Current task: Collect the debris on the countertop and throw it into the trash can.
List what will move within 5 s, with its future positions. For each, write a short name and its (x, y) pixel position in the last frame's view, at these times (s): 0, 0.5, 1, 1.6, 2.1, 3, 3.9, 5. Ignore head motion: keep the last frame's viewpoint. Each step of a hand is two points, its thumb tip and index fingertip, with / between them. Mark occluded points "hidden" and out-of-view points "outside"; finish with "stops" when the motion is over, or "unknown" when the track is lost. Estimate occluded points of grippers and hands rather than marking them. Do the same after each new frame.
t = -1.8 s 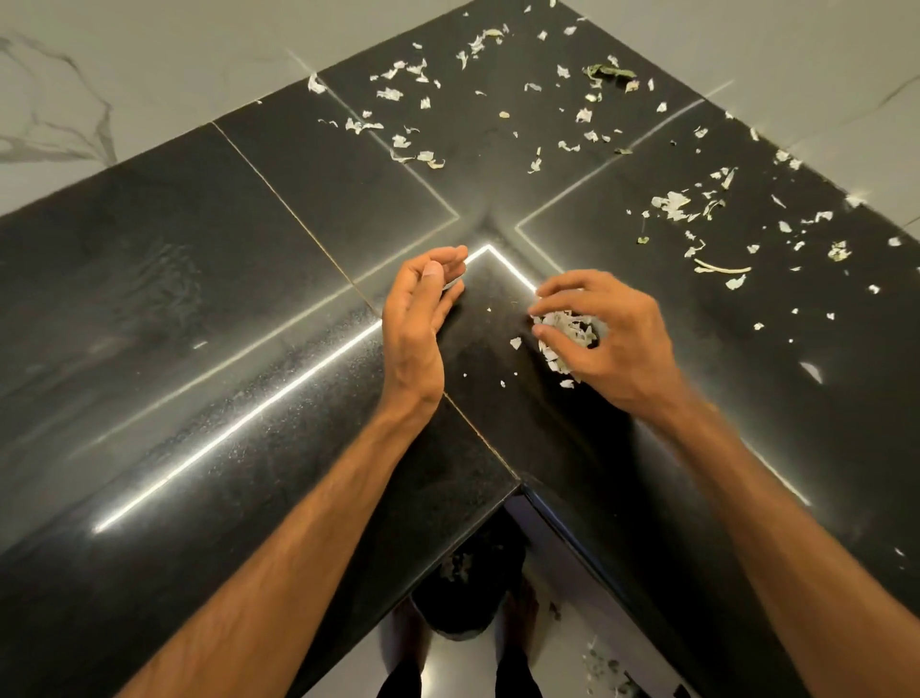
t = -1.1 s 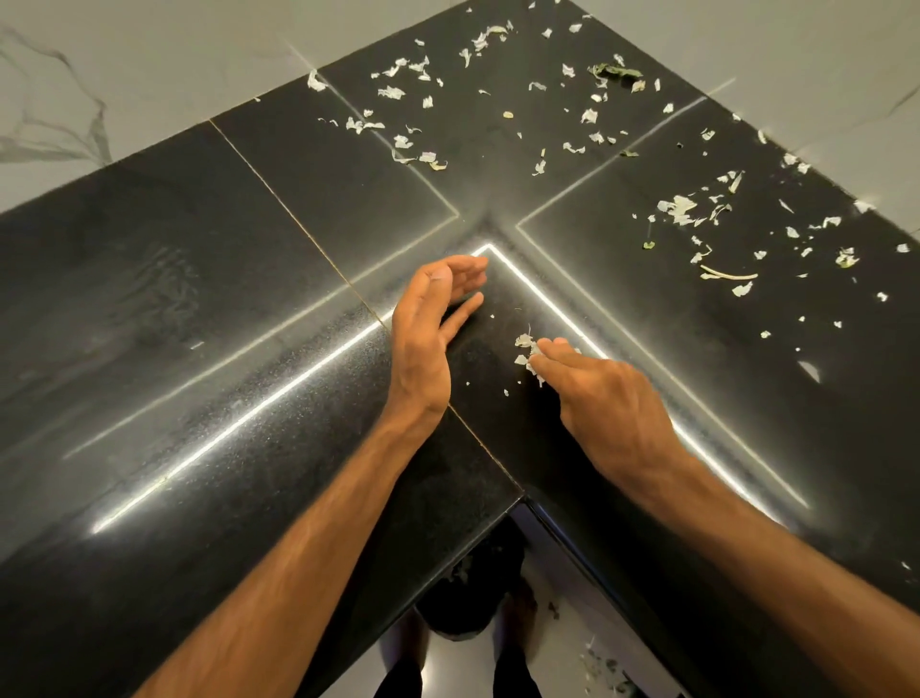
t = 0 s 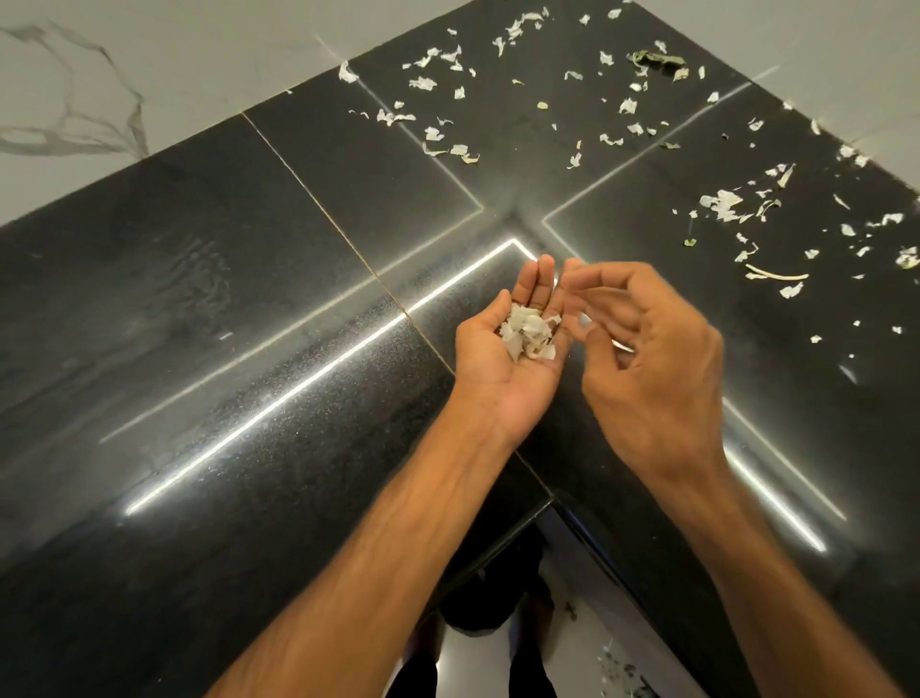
bunch of white vegetable scraps: (529, 332) (492, 326) (471, 321) (473, 338) (469, 352) (499, 361) (457, 358) (494, 460)
left hand: (520, 294)/(549, 269) (483, 296)/(509, 265) (457, 297)/(478, 264) (458, 310)/(481, 279) (459, 320)/(485, 293) (485, 326)/(526, 305) (451, 333)/(489, 307) (483, 453)/(534, 430)
right hand: (591, 327)/(573, 280) (573, 412)/(659, 352) (625, 336)/(591, 285) (568, 437)/(548, 396) (555, 376)/(532, 367) (528, 321)/(513, 306) (544, 424)/(528, 412) (557, 479)/(553, 464)

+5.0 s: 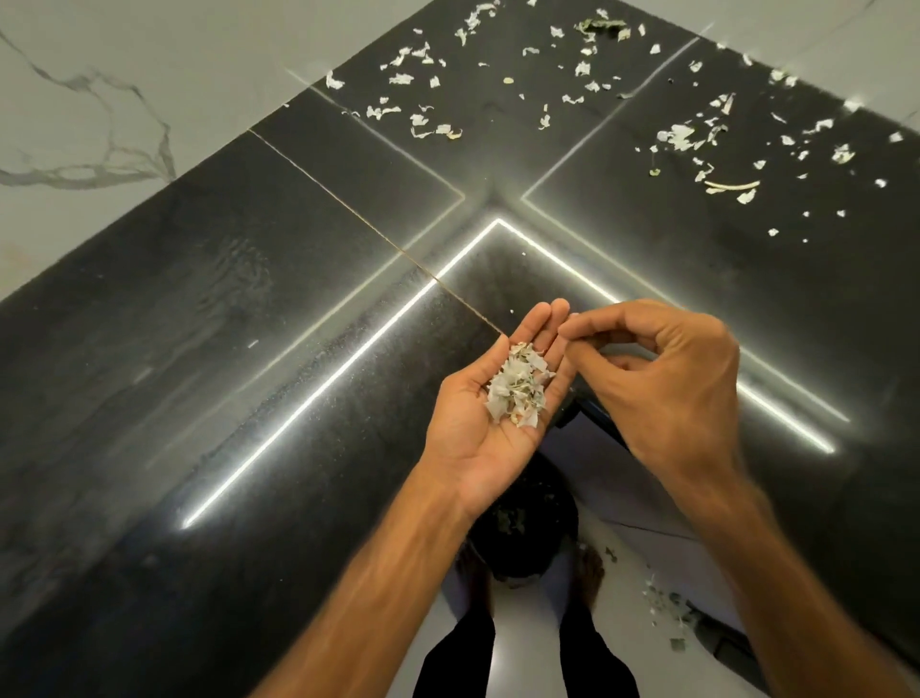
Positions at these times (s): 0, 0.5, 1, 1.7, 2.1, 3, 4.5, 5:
bunch of white vegetable scraps: (517, 384) (535, 554) (503, 528) (514, 524) (514, 524) (514, 524) hidden hidden
left hand: (511, 348)/(548, 323) (558, 542)/(593, 530) (504, 523)/(528, 510) (496, 505)/(506, 506) (580, 531)/(587, 511) (693, 258)/(656, 198) (706, 168)/(645, 135) (707, 166)/(650, 134)
right hand: (573, 338)/(568, 322) (643, 535)/(642, 530) (646, 583)/(643, 576) (644, 569)/(638, 559) (670, 567)/(663, 553) (871, 341)/outside (825, 104)/(841, 83) (778, 110)/(779, 86)

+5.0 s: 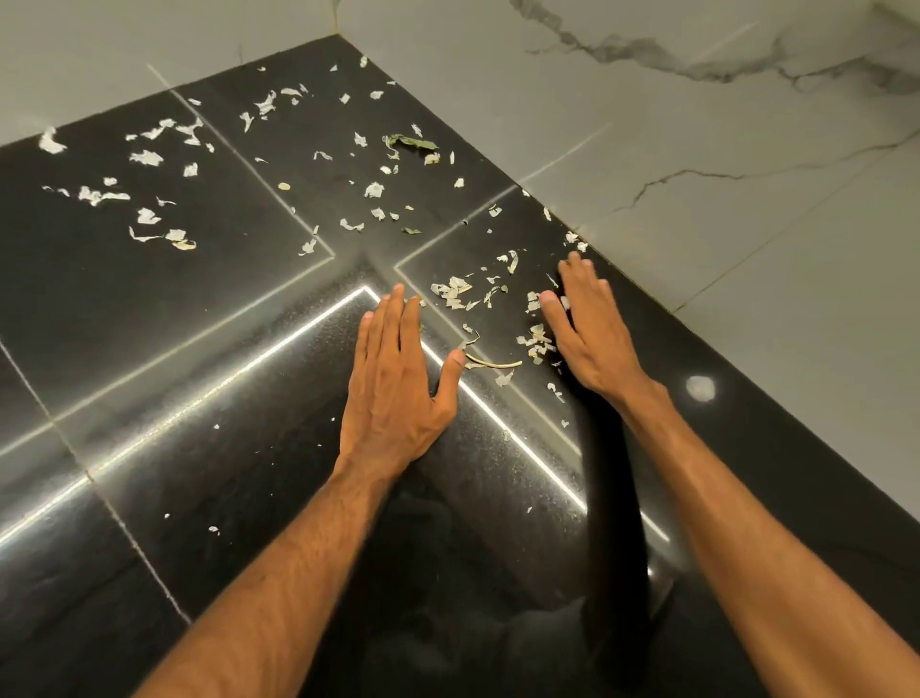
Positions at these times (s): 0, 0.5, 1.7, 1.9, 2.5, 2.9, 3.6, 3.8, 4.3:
bunch of white scraps with a thin stem: (497, 311) (498, 310) (502, 308) (497, 306) (505, 317) (505, 333) (477, 336) (473, 332) (462, 323)
left hand: (456, 351)/(408, 298) (458, 353)/(411, 299) (457, 354)/(412, 302) (458, 354)/(411, 302) (459, 354)/(411, 301) (458, 354)/(412, 303) (448, 349)/(415, 303) (445, 342)/(416, 301) (424, 326)/(413, 294)
right hand: (547, 295)/(565, 261) (551, 252)/(547, 224) (503, 207)/(503, 206) (496, 213)/(488, 217) (534, 252)/(509, 256) (546, 323)/(517, 303) (538, 423)/(596, 392) (493, 375)/(566, 372) (552, 307)/(567, 281)

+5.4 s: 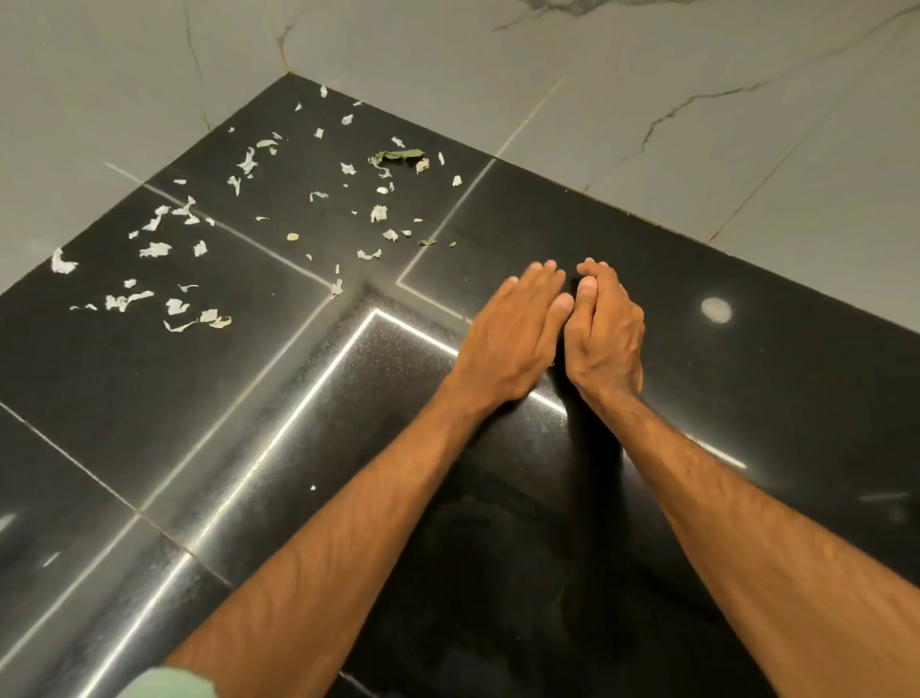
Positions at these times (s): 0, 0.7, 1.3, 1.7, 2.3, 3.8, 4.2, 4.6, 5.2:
bunch of white scraps with a thin stem: hidden (545, 338) (530, 340) (518, 352) (534, 349) (463, 392) (455, 391) (441, 389) (413, 389)
left hand: (555, 304)/(554, 275) (529, 262)/(534, 240) (434, 266)/(462, 261) (389, 267)/(448, 263) (401, 260)/(452, 262) (450, 349)/(502, 327) (437, 361)/(476, 331) (424, 360)/(460, 329) (400, 359)/(430, 328)
right hand: (595, 281)/(581, 271) (597, 281)/(574, 279) (550, 310)/(548, 284) (471, 370)/(521, 292) (518, 372)/(516, 297) (481, 387)/(463, 388) (495, 377)/(468, 366) (478, 344)/(466, 339) (474, 371)/(514, 318)

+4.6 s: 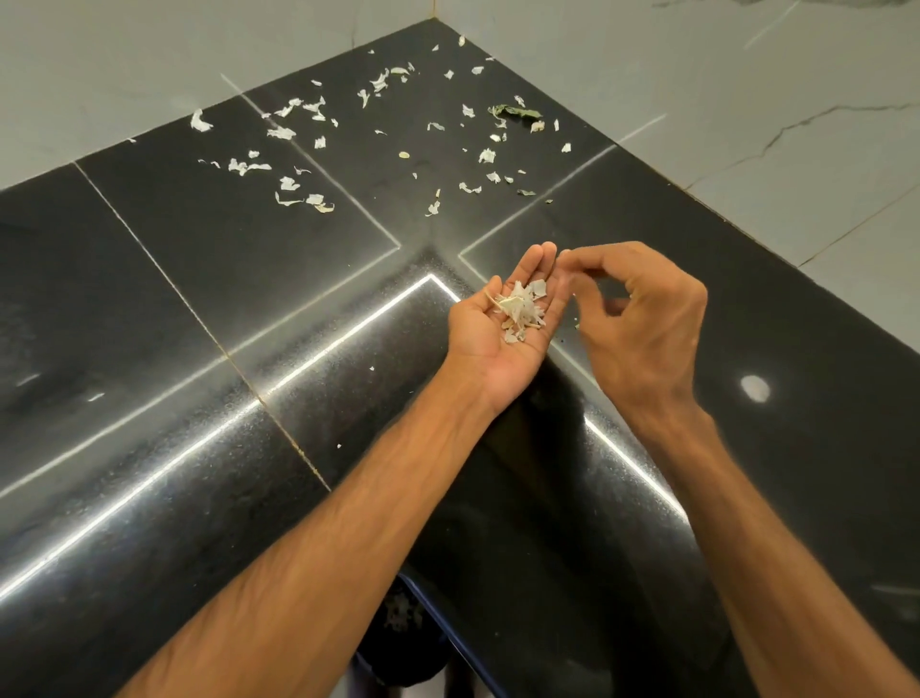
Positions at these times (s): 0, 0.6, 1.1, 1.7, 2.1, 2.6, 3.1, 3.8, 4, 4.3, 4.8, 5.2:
bunch of white scraps with a thin stem: (519, 308) (494, 300) (490, 303) (488, 310) (486, 318) (471, 336) (460, 324) (382, 247) (367, 247) (349, 238) (361, 213) (355, 218)
green leaf piece with white scraps: (516, 112) (516, 112) (516, 112) (516, 112) (516, 112) (516, 112) (516, 112) (516, 112) (516, 112) (497, 100) (441, 159) (440, 190)
left hand: (507, 283)/(553, 259) (485, 275)/(526, 249) (481, 277)/(522, 251) (481, 283)/(521, 259) (477, 289)/(517, 263) (462, 309)/(511, 288) (441, 296)/(489, 272) (366, 224)/(405, 193) (352, 221)/(390, 192) (336, 212)/(371, 184) (345, 197)/(378, 170) (341, 197)/(374, 171)
right hand: (577, 264)/(566, 257) (549, 308)/(596, 275) (581, 285)/(582, 259) (569, 351)/(548, 319) (590, 343)/(566, 344) (564, 303)/(553, 287) (501, 293)/(488, 277) (498, 212)/(574, 177) (487, 129)/(554, 126) (476, 98)/(498, 128) (456, 89)/(459, 91) (438, 176)/(414, 181)

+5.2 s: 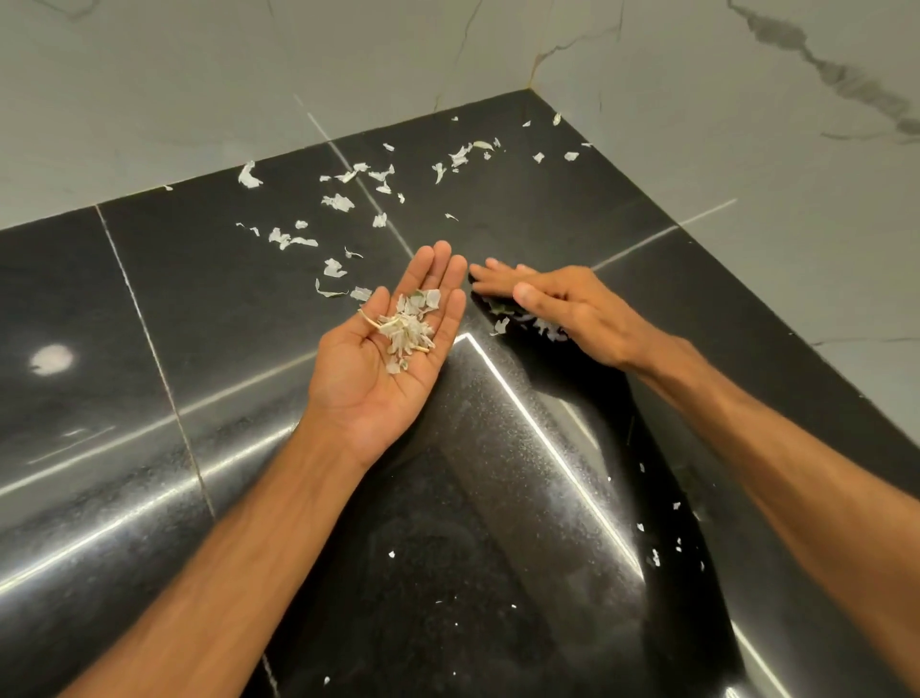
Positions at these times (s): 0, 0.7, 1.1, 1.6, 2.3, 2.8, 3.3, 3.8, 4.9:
bunch of white scraps with a thin stem: (405, 330) (411, 327) (401, 334) (396, 351) (396, 366) (389, 380) (426, 432) (425, 448) (388, 418)
green leaf piece with white scraps: (515, 312) (491, 299) (527, 325) (496, 298) (505, 321) (479, 353) (439, 403) (442, 424) (385, 387)
left hand: (393, 303)/(439, 277) (402, 307)/(446, 280) (393, 307)/(439, 279) (389, 323)/(435, 295) (389, 331)/(439, 302) (381, 346)/(432, 317) (410, 395)/(469, 365) (405, 411)/(461, 377) (377, 397)/(421, 355)
right hand: (515, 292)/(482, 287) (461, 305)/(527, 254) (503, 309)/(504, 297) (457, 289)/(457, 297) (519, 367)/(497, 329) (517, 372)/(504, 374) (469, 415)/(451, 388) (474, 486)/(446, 449) (586, 402)/(574, 352)

